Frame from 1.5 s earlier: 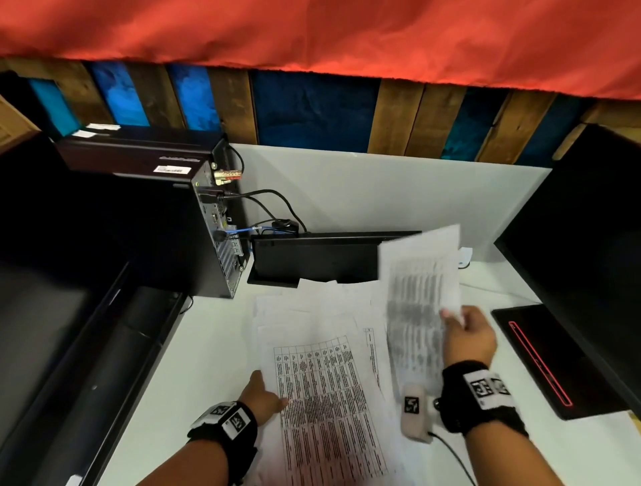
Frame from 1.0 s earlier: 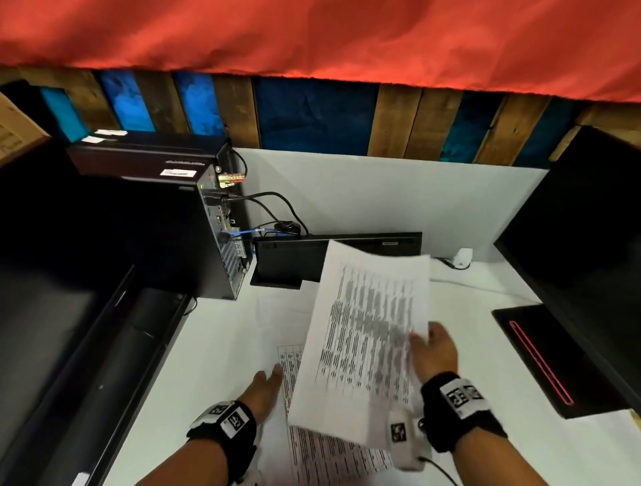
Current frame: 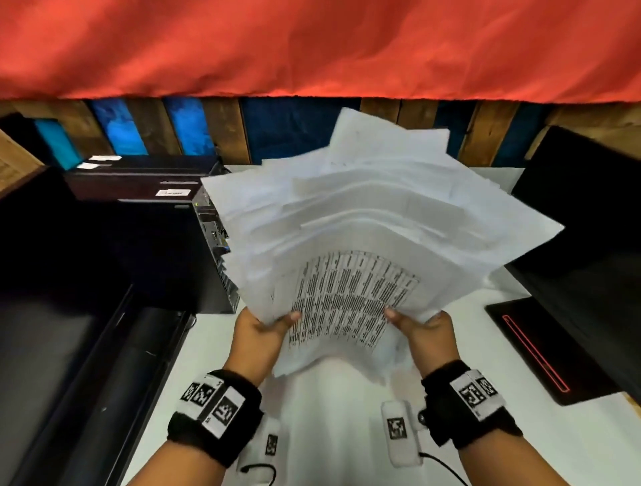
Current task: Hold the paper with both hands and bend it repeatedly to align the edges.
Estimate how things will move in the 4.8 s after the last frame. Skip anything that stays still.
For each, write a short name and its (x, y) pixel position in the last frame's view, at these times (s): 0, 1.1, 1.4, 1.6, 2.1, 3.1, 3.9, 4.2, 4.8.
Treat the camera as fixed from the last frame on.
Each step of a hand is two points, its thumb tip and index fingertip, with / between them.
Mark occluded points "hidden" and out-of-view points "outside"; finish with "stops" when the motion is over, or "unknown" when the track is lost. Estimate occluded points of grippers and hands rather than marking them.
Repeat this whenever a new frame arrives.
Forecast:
stack of printed white papers: (356, 251) (341, 310) (334, 260) (330, 265) (367, 236) (337, 312) (333, 320) (336, 326) (338, 329)
left hand: (300, 314)/(293, 291) (304, 328)/(294, 295) (280, 282)/(277, 280) (282, 279)/(275, 263) (303, 330)/(298, 318) (283, 264)/(284, 262) (312, 282)/(300, 247) (310, 279)/(327, 266) (302, 340)/(292, 293)
right hand: (386, 313)/(389, 305) (377, 337)/(387, 296) (376, 332)/(378, 304) (380, 339)/(382, 325) (373, 323)/(387, 311) (408, 232)/(396, 208) (365, 285)/(357, 246) (374, 284)/(357, 247) (385, 338)/(384, 307)

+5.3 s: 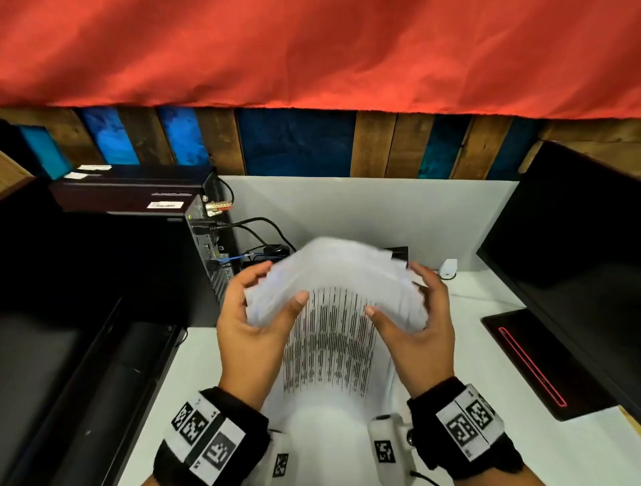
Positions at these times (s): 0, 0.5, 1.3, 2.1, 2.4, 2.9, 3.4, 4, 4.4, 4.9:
stack of printed white papers: (333, 321) (327, 338) (328, 347) (329, 352) (331, 346) (335, 345) (332, 350) (324, 323) (321, 322) (316, 329)
left hand: (304, 294)/(272, 264) (272, 264)/(274, 265) (268, 266)/(258, 286) (266, 271)/(264, 289) (308, 271)/(292, 279) (266, 279)/(273, 277) (299, 348)/(285, 312) (289, 264)/(286, 244) (253, 262)/(258, 259) (250, 265)/(247, 268)
right hand: (369, 309)/(406, 267) (378, 299)/(385, 283) (381, 304)/(390, 294) (380, 313)/(381, 289) (374, 318)/(369, 297) (388, 330)/(409, 288) (360, 364)/(369, 330) (372, 303)/(387, 266) (391, 291)/(385, 287) (361, 295)/(382, 269)

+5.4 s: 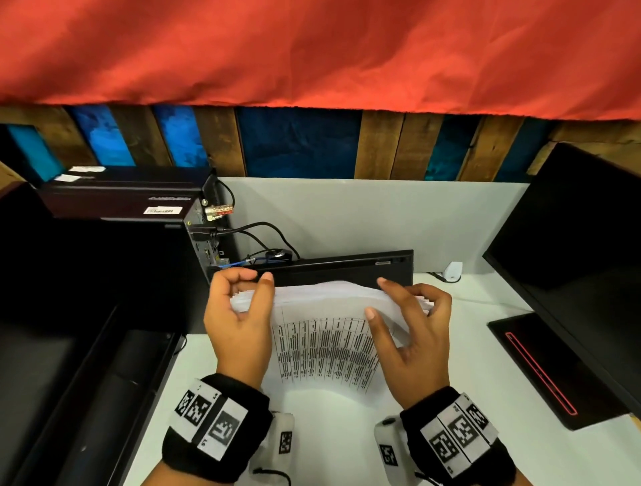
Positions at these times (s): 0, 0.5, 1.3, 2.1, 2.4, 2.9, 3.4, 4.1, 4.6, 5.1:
stack of printed white papers: (324, 339) (331, 338) (349, 295) (337, 334) (335, 355) (340, 349) (339, 341) (348, 337) stops
left hand: (263, 271)/(257, 273) (303, 356)/(293, 314) (291, 389)/(288, 368) (302, 322)/(271, 288) (287, 282)/(268, 281) (281, 276)/(268, 276) (273, 276)/(267, 284) (296, 275)/(292, 284) (273, 276)/(270, 278) (298, 283)/(291, 288)
right hand: (372, 311)/(381, 281) (364, 345)/(370, 319) (378, 357)/(379, 333) (375, 323)/(413, 281) (374, 320)/(385, 287) (382, 319)/(397, 286) (391, 302)/(403, 278) (401, 286)/(421, 289) (430, 288)/(440, 289) (411, 302)/(420, 295)

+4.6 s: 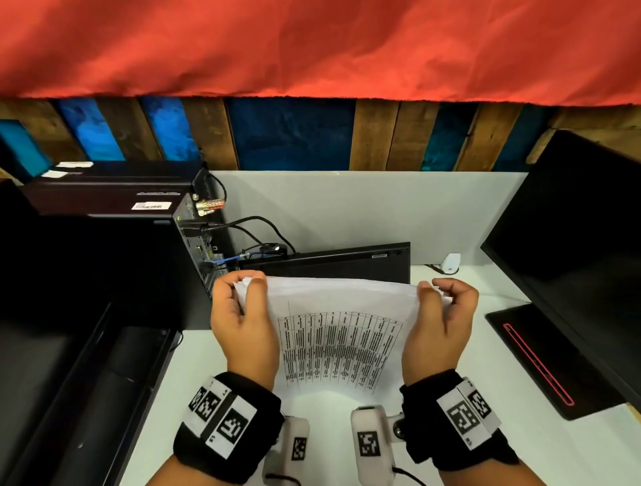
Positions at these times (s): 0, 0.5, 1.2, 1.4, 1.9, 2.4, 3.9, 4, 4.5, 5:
left hand: (262, 272)/(260, 274) (288, 279)/(282, 284) (313, 302)/(270, 254) (304, 296)/(286, 271) (305, 311)/(264, 268) (290, 342)/(285, 305) (293, 305)/(279, 275) (292, 308)/(271, 275) (296, 338)/(274, 294) (302, 334)/(269, 284)
right hand: (423, 281)/(434, 282) (404, 296)/(413, 289) (369, 310)/(407, 264) (374, 308)/(388, 279) (377, 315)/(409, 272) (372, 328)/(438, 278) (372, 317)/(392, 279) (371, 317)/(396, 279) (379, 322)/(405, 288) (379, 317)/(402, 293)

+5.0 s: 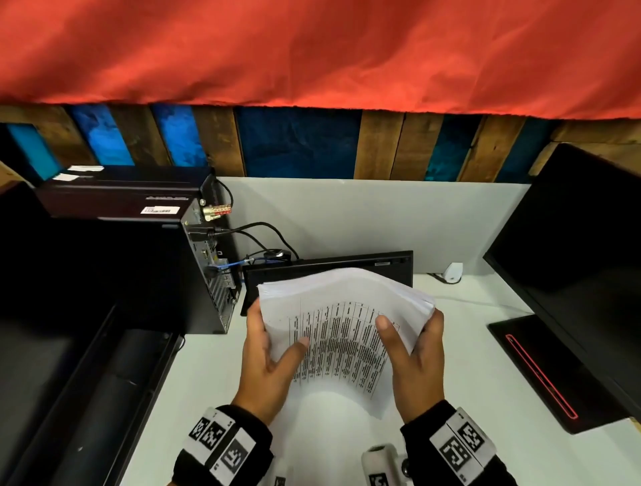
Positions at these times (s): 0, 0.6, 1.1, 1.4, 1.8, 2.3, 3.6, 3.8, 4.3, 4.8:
left hand: (306, 340)/(274, 290) (322, 313)/(278, 259) (303, 308)/(277, 266) (296, 279)/(260, 264) (298, 277)/(278, 272) (318, 277)/(273, 245) (303, 351)/(304, 318) (308, 354)/(304, 318) (295, 333)/(299, 310) (288, 314)/(283, 292)
right hand: (384, 325)/(406, 301) (374, 320)/(396, 284) (376, 317)/(398, 287) (389, 290)/(432, 281) (394, 283)/(428, 279) (374, 298)/(384, 272) (373, 351)/(383, 322) (370, 362)/(381, 327) (385, 338)/(385, 325) (386, 328)/(393, 311)

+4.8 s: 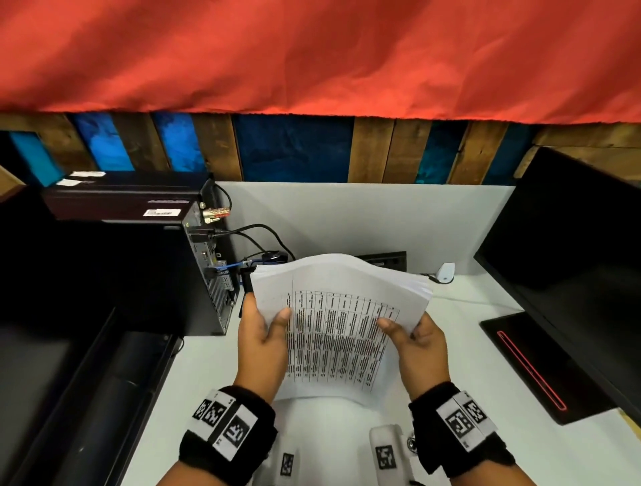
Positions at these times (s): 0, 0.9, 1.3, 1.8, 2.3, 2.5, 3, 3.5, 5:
stack of printed white papers: (335, 327) (336, 328) (336, 326) (337, 323) (342, 307) (342, 312) (338, 333) (337, 323) (337, 329)
left hand: (286, 310)/(281, 288) (304, 305)/(289, 270) (299, 314)/(261, 269) (302, 335)/(276, 293) (315, 331)/(276, 282) (315, 325)/(277, 281) (297, 360)/(293, 335) (304, 335)/(297, 306) (283, 336)/(288, 312)
right hand: (380, 321)/(386, 305) (363, 312)/(391, 277) (370, 307)/(425, 270) (375, 318)/(402, 290) (363, 321)/(415, 279) (367, 317)/(410, 280) (364, 348)/(368, 330) (365, 323)/(380, 296) (370, 348)/(375, 328)

